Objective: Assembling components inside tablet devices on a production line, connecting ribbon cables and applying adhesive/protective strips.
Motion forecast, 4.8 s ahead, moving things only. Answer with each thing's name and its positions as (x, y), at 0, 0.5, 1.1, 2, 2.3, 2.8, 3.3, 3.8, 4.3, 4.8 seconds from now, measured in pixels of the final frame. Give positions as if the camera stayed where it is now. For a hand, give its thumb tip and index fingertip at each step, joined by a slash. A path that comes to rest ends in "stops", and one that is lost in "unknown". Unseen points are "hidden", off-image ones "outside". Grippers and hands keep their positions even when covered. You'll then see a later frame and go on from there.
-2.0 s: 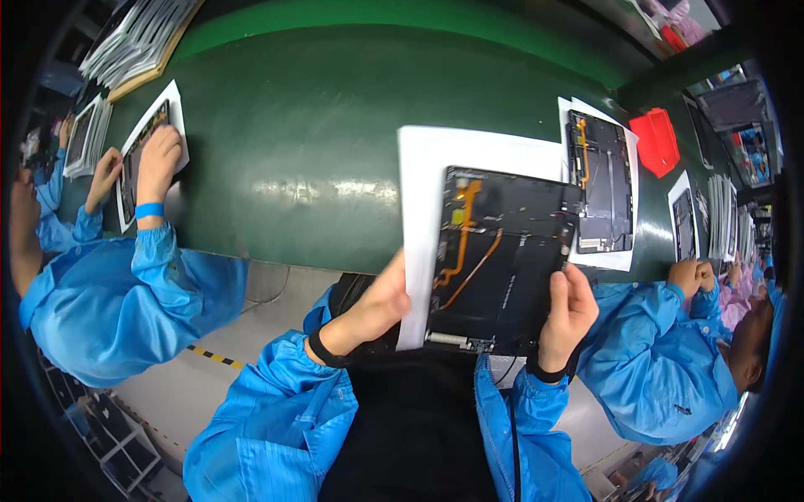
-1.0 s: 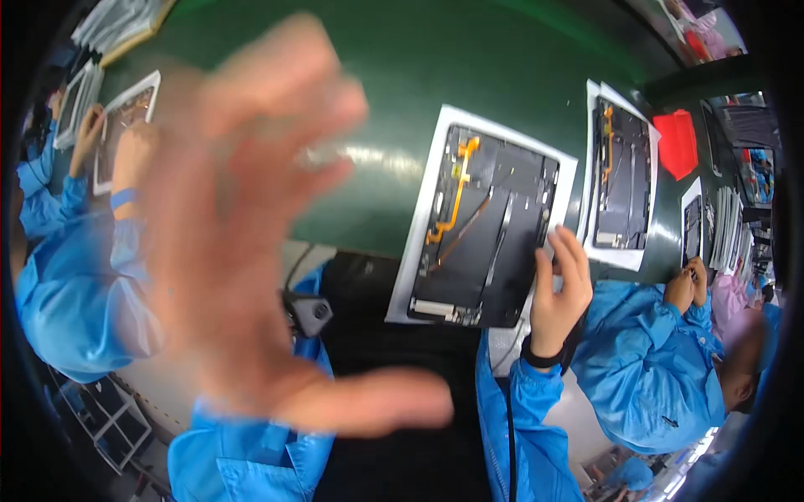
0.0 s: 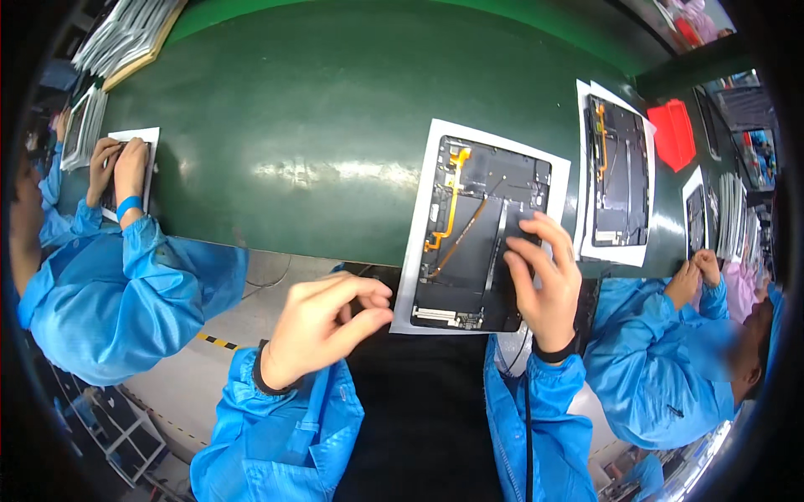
black tablet chassis: (482, 233) (491, 250) (485, 251) (482, 245) (487, 240) stops
white protective sheet: (477, 228) (489, 250) (485, 247) (482, 242) (488, 236) stops
left hand: (373, 325)/(370, 298) (432, 324)/(417, 322) (456, 276)/(447, 261) (406, 233)/(396, 227) (424, 292)/(422, 283) (437, 313)/(450, 305) (447, 287)/(458, 287) (450, 302)/(463, 297) (442, 263)/(462, 284) (448, 277)/(455, 292)
right hand: (512, 256)/(513, 244) (505, 259)/(508, 243) (491, 271)/(495, 248) (492, 237)/(498, 216) (492, 219)/(494, 204) (489, 257)/(493, 250) (499, 268)/(504, 258) (490, 214)/(492, 206) (473, 279)/(475, 267) (466, 311)/(465, 296)

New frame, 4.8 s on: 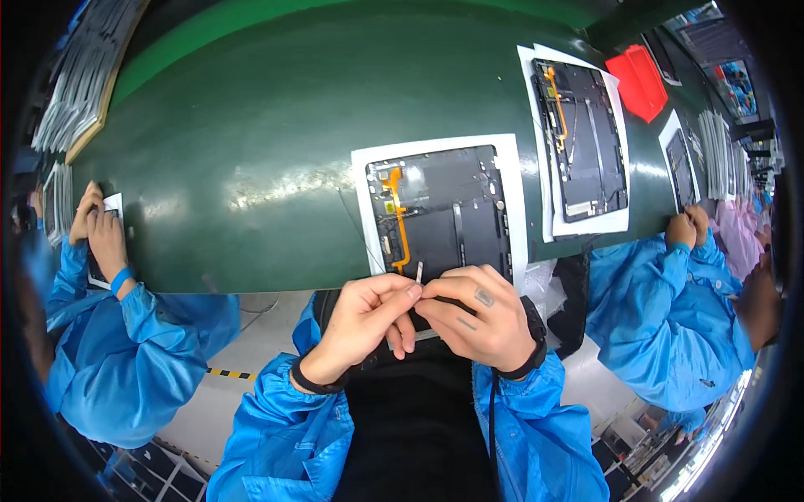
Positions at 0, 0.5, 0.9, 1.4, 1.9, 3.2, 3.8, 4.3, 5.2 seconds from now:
left hand: (411, 285)/(424, 297) (404, 298)/(415, 297) (404, 295)/(414, 289) (401, 291)/(411, 285) (400, 285)/(410, 277) (396, 289)/(407, 278) (397, 284)/(406, 274) (411, 299)/(417, 291) (415, 300)/(420, 286)
right hand: (436, 315)/(427, 301) (538, 294)/(542, 285) (492, 365)/(515, 316) (485, 348)/(514, 291) (498, 271)/(508, 221) (514, 319)/(505, 284) (518, 245)/(501, 206) (491, 303)/(484, 277) (431, 290)/(434, 285)

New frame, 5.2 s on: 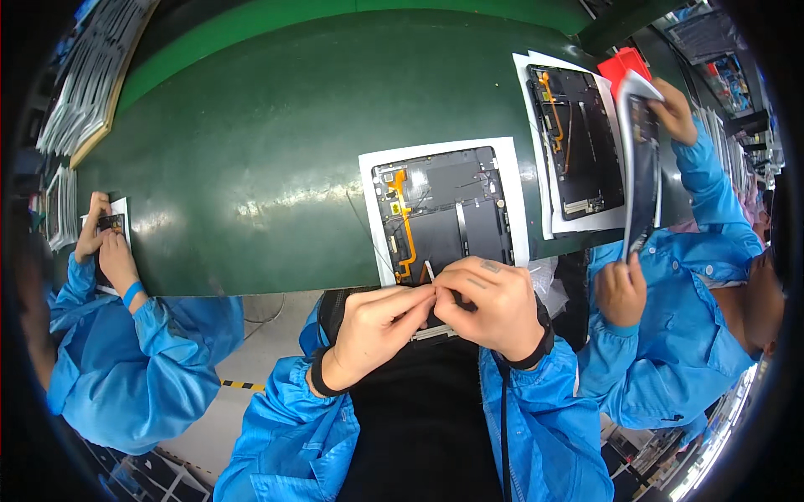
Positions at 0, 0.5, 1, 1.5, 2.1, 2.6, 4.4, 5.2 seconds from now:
black tablet chassis: (442, 238) (442, 238) (442, 238) (442, 238) (463, 242) (467, 246) (455, 244) (456, 244)
white protective sheet: (442, 235) (442, 235) (442, 235) (442, 235) (461, 238) (459, 243) (451, 243) (451, 243)
left hand: (427, 299)/(432, 286) (430, 304)/(436, 293) (424, 292)/(433, 278) (431, 293)/(432, 292) (415, 281)/(411, 236) (423, 300)/(433, 260) (432, 326)/(440, 267) (437, 322)/(451, 251)
right hand: (444, 290)/(446, 284) (465, 268)/(468, 266) (559, 287)/(559, 287) (512, 296)/(509, 279) (460, 264)/(454, 251) (474, 226)/(477, 218) (472, 214)/(476, 211) (474, 215)/(477, 210)

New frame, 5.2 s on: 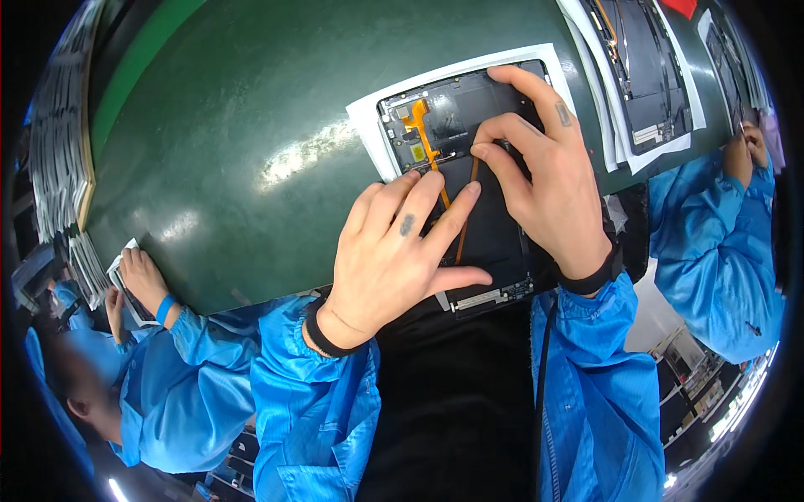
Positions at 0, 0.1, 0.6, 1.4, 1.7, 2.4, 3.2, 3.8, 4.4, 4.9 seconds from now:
black tablet chassis: (476, 186) (473, 185) (475, 184) (475, 190) (481, 201) (481, 201) (481, 201) (481, 201) (481, 201) (494, 189)
white adhesive backing strip: hidden hidden hidden hidden hidden (524, 263) (520, 259) (566, 261) hidden hidden
left hand: (472, 280)/(472, 195) (473, 269)/(470, 191) (478, 234)/(474, 167) (465, 210)/(469, 146) (472, 280)/(480, 240) (518, 310)/(534, 285) (516, 315)/(526, 292) (486, 381)/(515, 362) (496, 389)/(526, 368) (441, 242)/(426, 187)
right hand: (491, 145)/(494, 138) (489, 144)/(492, 137) (490, 140)/(493, 127) (501, 129)/(503, 122) (539, 212)/(546, 203) (540, 292)/(542, 288) (539, 283)/(535, 282) (592, 227)/(594, 225) (627, 283)/(626, 267) (563, 279)/(560, 275)

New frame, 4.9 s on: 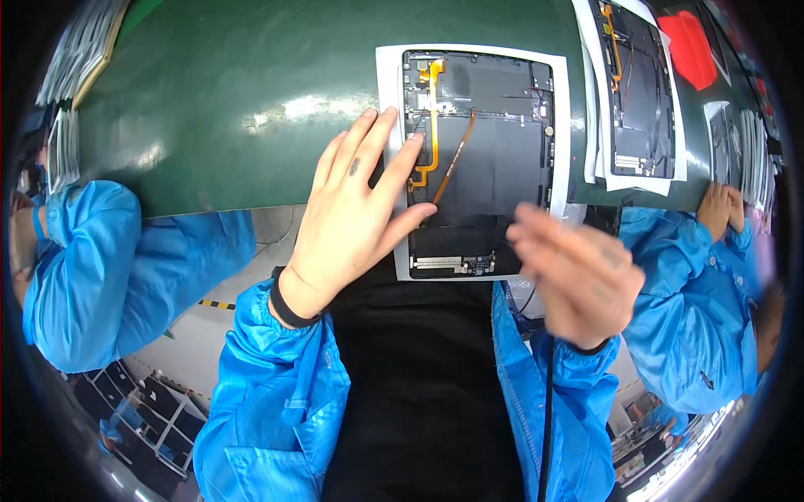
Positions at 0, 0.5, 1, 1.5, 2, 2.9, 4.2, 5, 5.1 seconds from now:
left hand: (414, 206)/(418, 142) (442, 276)/(479, 237) (439, 293)/(481, 258) unknown
right hand: (527, 253)/(526, 237) (515, 132)/(521, 119) (502, 118)/(507, 109) (504, 117)/(508, 107) (500, 116)/(505, 108) (498, 118)/(502, 110) (508, 110)/(506, 93) (598, 159)/(604, 139) (622, 192)/(627, 180)

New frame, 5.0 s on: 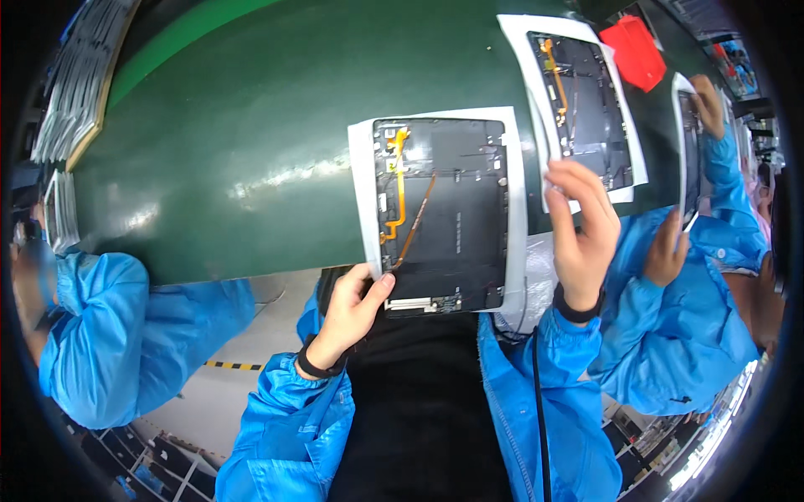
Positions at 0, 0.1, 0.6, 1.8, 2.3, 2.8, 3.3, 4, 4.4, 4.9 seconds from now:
black tablet chassis: (443, 213) (437, 216) (263, 144) (227, 154) stops
white protective sheet: (438, 211) (435, 212) (277, 158) (238, 170) stops
black tablet chassis: (673, 149) (673, 149) (673, 149) (468, 184) (426, 256) (421, 254) (428, 245) (427, 248) (423, 252) (427, 247)
white protective sheet: hidden hidden (582, 116) (458, 188) (418, 251) (410, 238) stops
white adhesive backing strip: hidden hidden hidden hidden hidden hidden (409, 281) (405, 279) (434, 273) (469, 264)
left hand: (388, 282)/(389, 264) (391, 279)/(393, 276) (206, 211)/(223, 205) (444, 246)/(440, 199) (386, 307)/(384, 276) (392, 304)/(412, 297) (402, 308)/(414, 300) (403, 304)/(409, 290) (399, 303)/(405, 291) (389, 286)/(398, 274)
right hand: (548, 193)/(551, 174) (577, 215)/(580, 204) (567, 242)/(573, 235) (450, 312)/(450, 296) (440, 215)/(440, 200) (435, 275)/(433, 270) (418, 312)/(414, 302) (419, 295)/(416, 284) (418, 282)/(420, 280) (490, 253)/(489, 255)

